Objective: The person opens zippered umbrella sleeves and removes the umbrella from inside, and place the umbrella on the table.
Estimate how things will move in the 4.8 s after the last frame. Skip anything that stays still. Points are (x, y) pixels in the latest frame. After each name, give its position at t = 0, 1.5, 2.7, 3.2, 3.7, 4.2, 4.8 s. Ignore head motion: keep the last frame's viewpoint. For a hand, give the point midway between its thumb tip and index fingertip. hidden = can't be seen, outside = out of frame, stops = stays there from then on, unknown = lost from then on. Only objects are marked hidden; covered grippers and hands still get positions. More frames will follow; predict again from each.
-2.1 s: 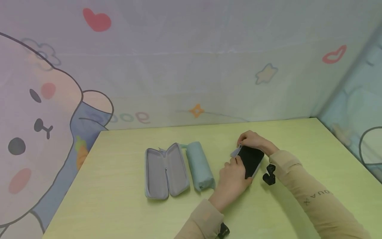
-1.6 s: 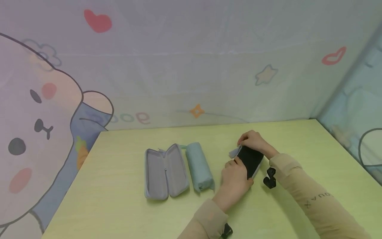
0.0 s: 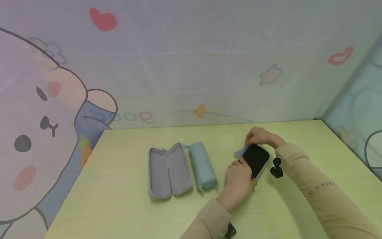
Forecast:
right hand: (241, 142) (250, 140) (245, 143) (247, 143) (247, 143) (248, 144) (251, 145)

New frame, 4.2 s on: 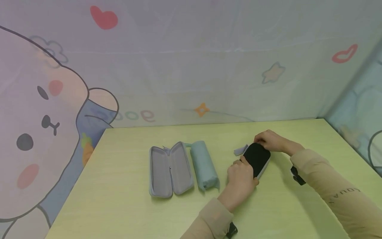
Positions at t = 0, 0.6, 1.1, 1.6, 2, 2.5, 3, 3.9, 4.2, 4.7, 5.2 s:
right hand: (250, 143) (253, 144) (255, 145) (256, 145) (258, 146) (260, 147) (262, 148) stops

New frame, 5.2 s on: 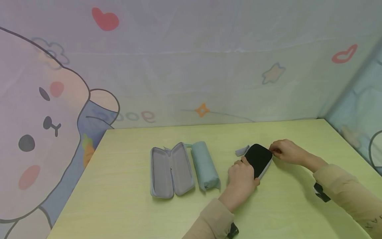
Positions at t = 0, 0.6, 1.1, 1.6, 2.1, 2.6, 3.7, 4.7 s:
right hand: (265, 150) (266, 152) (269, 154) (269, 155) (268, 156) (268, 157) (267, 158) (265, 159)

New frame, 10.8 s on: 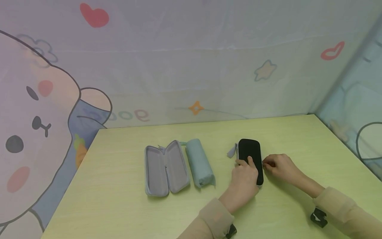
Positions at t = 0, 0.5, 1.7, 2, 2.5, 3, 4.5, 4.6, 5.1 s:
right hand: (258, 162) (258, 163) (259, 165) (260, 166) (259, 166) (261, 166) (263, 170) stops

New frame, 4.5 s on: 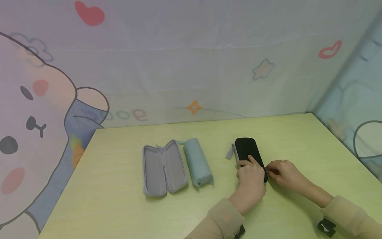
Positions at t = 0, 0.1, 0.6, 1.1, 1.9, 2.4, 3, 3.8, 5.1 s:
right hand: (261, 169) (261, 169) (262, 170) (263, 170) (263, 171) (264, 171) (264, 172) (264, 174) (266, 176)

